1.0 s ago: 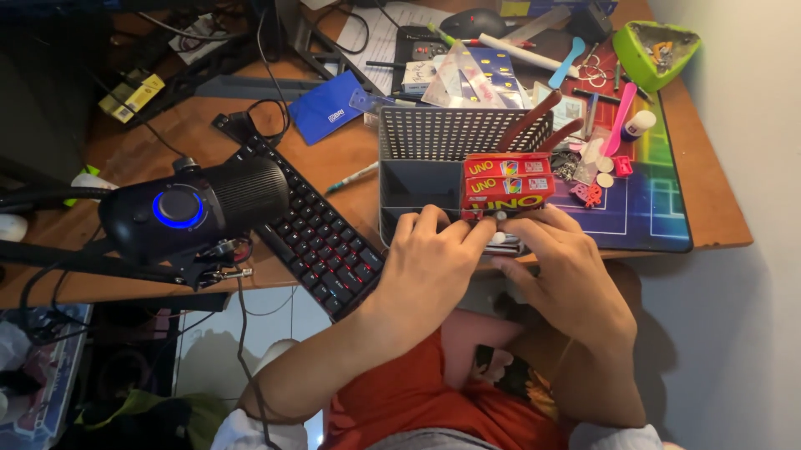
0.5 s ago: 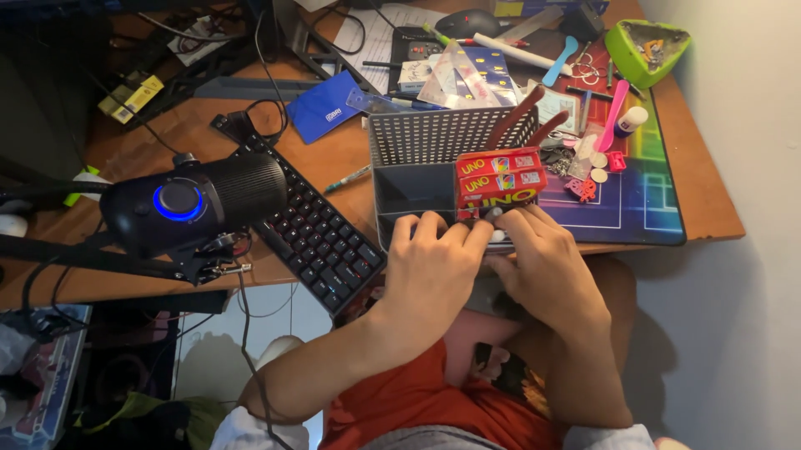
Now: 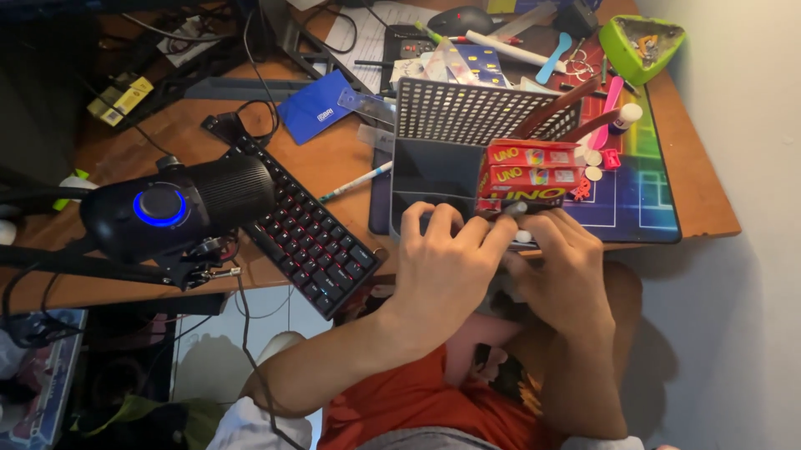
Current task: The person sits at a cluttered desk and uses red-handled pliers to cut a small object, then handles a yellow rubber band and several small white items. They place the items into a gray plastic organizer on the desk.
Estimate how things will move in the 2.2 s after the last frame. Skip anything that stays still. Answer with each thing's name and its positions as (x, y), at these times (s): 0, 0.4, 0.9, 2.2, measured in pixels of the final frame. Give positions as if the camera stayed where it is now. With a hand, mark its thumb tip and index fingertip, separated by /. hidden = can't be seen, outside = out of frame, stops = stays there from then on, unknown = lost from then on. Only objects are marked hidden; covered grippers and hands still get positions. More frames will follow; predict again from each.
gray plastic desk organizer: (479, 169) (494, 173) (480, 181) (509, 209)
left hand: (494, 238)/(506, 232) (512, 235)/(521, 228) (504, 276)/(501, 243) (387, 221)/(394, 226)
right hand: (493, 246)/(516, 235) (508, 243)/(530, 234) (514, 254)/(523, 246) (542, 285)/(568, 270)

